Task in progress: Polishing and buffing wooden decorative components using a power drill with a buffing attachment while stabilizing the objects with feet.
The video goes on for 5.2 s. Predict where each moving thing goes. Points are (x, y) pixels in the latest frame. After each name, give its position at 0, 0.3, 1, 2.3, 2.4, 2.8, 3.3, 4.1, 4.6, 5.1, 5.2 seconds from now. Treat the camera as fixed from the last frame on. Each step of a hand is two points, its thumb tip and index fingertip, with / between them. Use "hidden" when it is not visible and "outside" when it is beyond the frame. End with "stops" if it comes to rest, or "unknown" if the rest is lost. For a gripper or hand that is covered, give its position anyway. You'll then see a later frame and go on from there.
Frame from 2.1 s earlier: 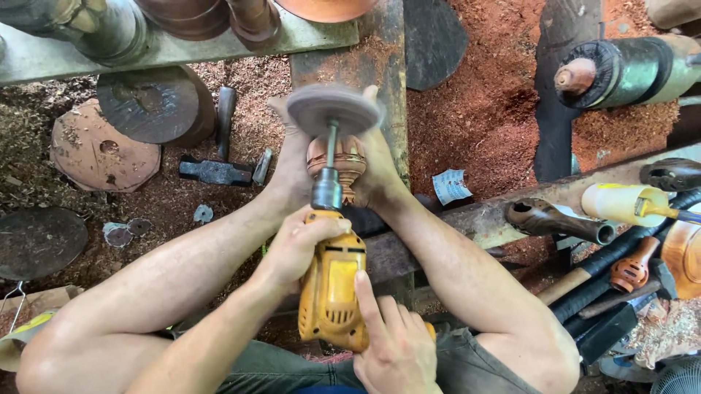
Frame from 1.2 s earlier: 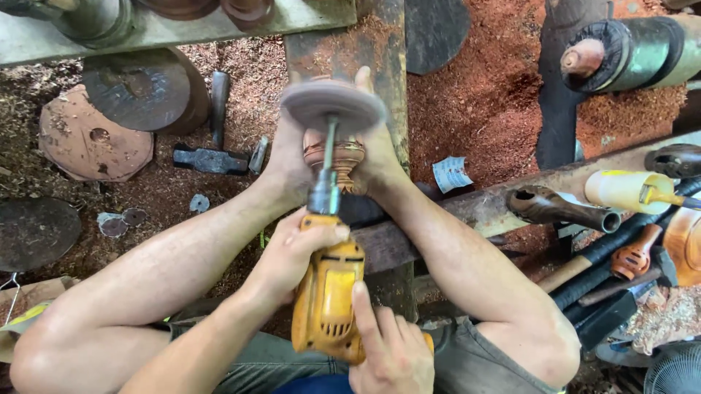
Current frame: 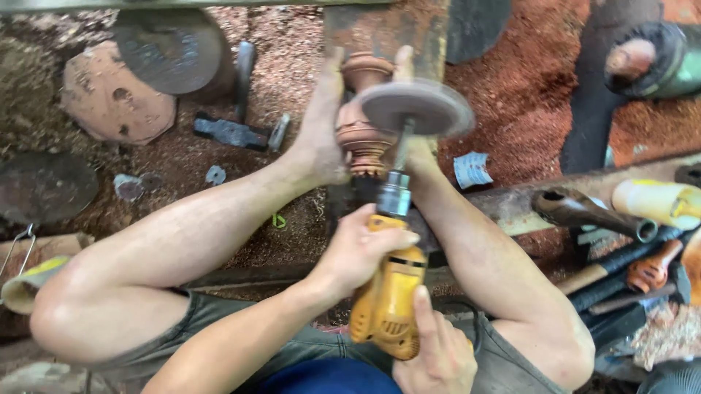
yellow power drill with buffing disc: (394, 268) (353, 266) (249, 272) (410, 263) (399, 265) (336, 252) (266, 281) (351, 245) (401, 250) (343, 244) (341, 242)
carved vase-shaped wooden ornament: (363, 123) (363, 123) (372, 94) (364, 112) (364, 112) (364, 112) (368, 97) (351, 95) stops
left hand: (406, 235)/(395, 224) (367, 234)/(359, 226) (243, 242)/(248, 226) (431, 230)/(416, 221) (418, 232)/(403, 220) (342, 223)/(338, 217) (258, 248)/(258, 237) (355, 208)/(350, 204) (419, 218)/(403, 213) (353, 212)/(347, 206) (348, 209)/(343, 205)
right hand: (405, 347)/(418, 289) (384, 343)/(388, 281) (371, 124)/(390, 95) (413, 334)/(443, 278) (406, 336)/(433, 280) (370, 324)/(366, 265) (367, 141)/(406, 115) (406, 35)/(352, 40) (392, 26)/(345, 63) (406, 31)/(345, 44) (404, 30)/(342, 50)

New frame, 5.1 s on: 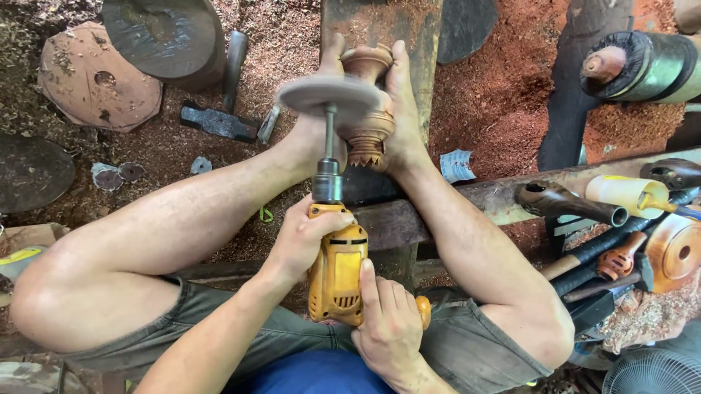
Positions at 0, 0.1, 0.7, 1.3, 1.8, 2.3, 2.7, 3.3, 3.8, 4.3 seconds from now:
yellow power drill with buffing disc: (338, 250) (337, 248) (269, 286) (326, 263) (394, 264) (358, 258) (341, 280) (346, 268) (307, 300) (268, 332)
carved vase-shaped wooden ornament: (370, 114) (370, 114) (369, 110) (375, 131) (375, 131) (375, 131) (375, 131) (375, 131) (375, 131) (422, 180)
left hand: (349, 219)/(342, 213) (344, 216)/(339, 211) (266, 256)/(264, 247) (328, 228)/(328, 228) (413, 229)/(400, 221) (375, 228)/(365, 222) (349, 246)/(346, 239) (371, 247)/(364, 228) (305, 79)/(342, 101) (254, 326)/(269, 299)
right hand: (409, 51)/(349, 58) (406, 50)/(346, 63) (378, 144)/(404, 125) (358, 339)/(363, 272) (392, 337)/(424, 279) (370, 338)/(396, 272) (364, 350)/(378, 289) (359, 329)/(384, 290) (348, 167)/(406, 156) (409, 195)/(393, 188)

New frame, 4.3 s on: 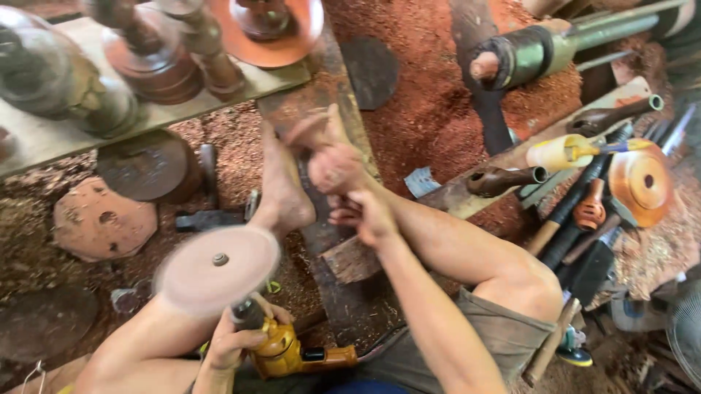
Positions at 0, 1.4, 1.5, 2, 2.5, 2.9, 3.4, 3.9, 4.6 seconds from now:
yellow power drill with buffing disc: (274, 341) (298, 317) (298, 315) (301, 306) (296, 315) (294, 324) (298, 321) (308, 270) (359, 253)
carved vase-shaped wooden ornament: (332, 164) (375, 293) (372, 291) (361, 287) (305, 182) (307, 156) (307, 154) (307, 167) (307, 167)
left hand: (259, 338)/(267, 316) (296, 298)/(297, 292) (297, 296)/(299, 289) (303, 298)/(310, 290) (285, 293)/(290, 286) (286, 306)/(287, 297) (291, 304)/(295, 296) (302, 237)/(301, 237) (366, 228)/(354, 211)
right hand: (354, 193)/(343, 194) (407, 331)/(385, 285) (406, 332)/(382, 288) (363, 289)/(348, 243) (324, 213)/(327, 183) (321, 190)/(325, 168) (316, 201)/(338, 201) (345, 338)/(331, 274) (385, 311)/(385, 253)

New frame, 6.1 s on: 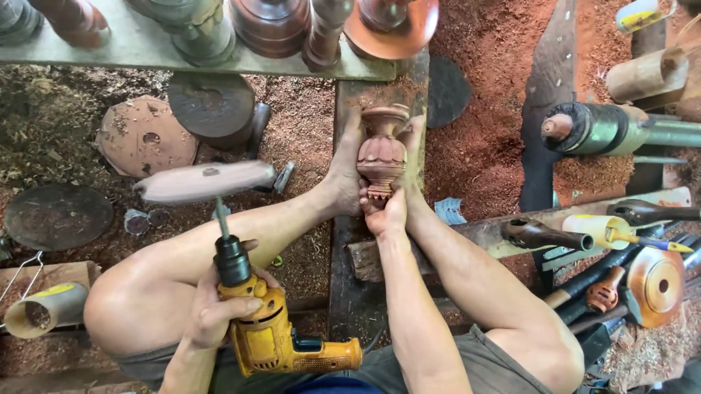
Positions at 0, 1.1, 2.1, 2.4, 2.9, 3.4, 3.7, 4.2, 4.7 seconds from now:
yellow power drill with buffing disc: (257, 315) (297, 315) (386, 256) (391, 256) (366, 255) (378, 255) (334, 250) (287, 291) (330, 280)
carved vase-shaped wooden ornament: (381, 154) (386, 151) (393, 149) (393, 149) (393, 149) (393, 149) (393, 149) (380, 148) (392, 144)
left hand: (254, 305)/(254, 243) (301, 302)/(305, 251) (398, 236)/(394, 212) (407, 238)/(404, 214) (373, 229)/(369, 205) (391, 236)/(388, 210) (340, 228)/(337, 198) (288, 271)/(287, 246) (333, 259)/(329, 233)
right hand: (401, 177)/(377, 171) (417, 132)/(405, 117) (399, 314)/(413, 262) (409, 315)/(421, 263) (392, 308)/(394, 255) (395, 313)/(406, 260) (364, 278)/(377, 210) (386, 120)/(378, 109) (392, 191)/(408, 138)

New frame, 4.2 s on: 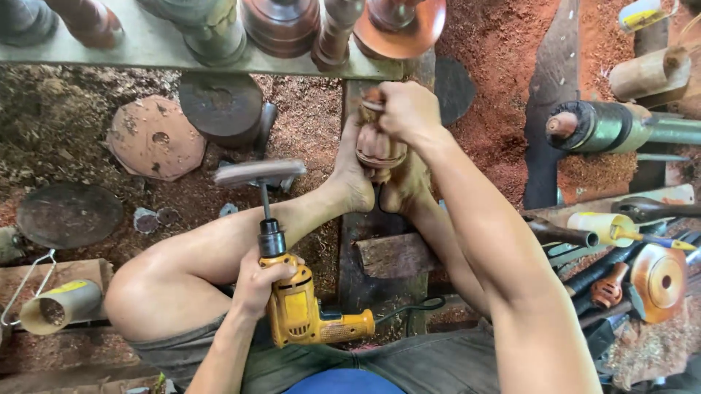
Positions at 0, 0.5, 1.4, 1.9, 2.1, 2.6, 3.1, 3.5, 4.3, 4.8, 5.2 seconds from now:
yellow power drill with buffing disc: (291, 287) (333, 275) (408, 252) (350, 237) (316, 253) (294, 297) (356, 255) (395, 263) (375, 257) (304, 294) (308, 296)
carved vase-shaped wooden ornament: (380, 142) (390, 138) (390, 138) (390, 138) (390, 138) (381, 146) (395, 152) (395, 152) (395, 152) (384, 151) (388, 151)
left hand: (292, 267)/(290, 242) (335, 254)/(331, 229) (421, 229)/(413, 209) (354, 218)/(346, 197) (314, 231)/(306, 211) (294, 277)/(288, 247) (359, 234)/(354, 213) (411, 241)/(403, 217) (388, 237)/(381, 213) (302, 272)/(292, 232) (308, 278)/(302, 239)
right hand: (385, 114)/(377, 103) (393, 186)/(407, 132) (423, 307)/(435, 258) (373, 296)/(374, 237) (354, 181)/(373, 129) (399, 123)/(387, 102) (366, 307)/(392, 222) (404, 318)/(422, 269) (389, 308)/(401, 261) (392, 108)/(396, 110) (414, 136)/(402, 116)

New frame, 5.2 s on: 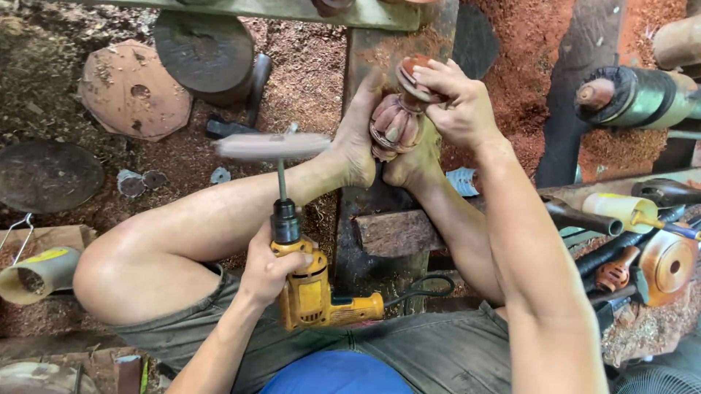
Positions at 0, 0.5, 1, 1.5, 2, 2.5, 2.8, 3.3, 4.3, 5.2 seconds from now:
yellow power drill with buffing disc: (305, 276) (354, 225) (392, 236) (367, 236) (332, 243) (363, 218) (384, 259) (315, 260) (353, 249) (399, 333)
carved vase-shaped wooden ornament: (399, 120) (419, 121) (419, 121) (419, 121) (419, 121) (419, 121) (419, 121) (441, 112) outside outside
left hand: (304, 257)/(299, 214) (360, 205)/(361, 183) (413, 213)/(410, 189) (380, 218)/(382, 188) (331, 223)/(329, 182) (380, 201)/(382, 164) (404, 254)/(406, 220) (322, 235)/(326, 227) (372, 228)/(366, 222) outside/(387, 368)
right hand: (430, 102)/(417, 78) (356, 304)/(386, 233) (385, 291)/(418, 245) (379, 290)/(394, 241) (367, 288)/(364, 236) (367, 262)/(392, 221) (365, 312)/(403, 260) (396, 104)/(432, 94) (696, 323)/(648, 262) outside

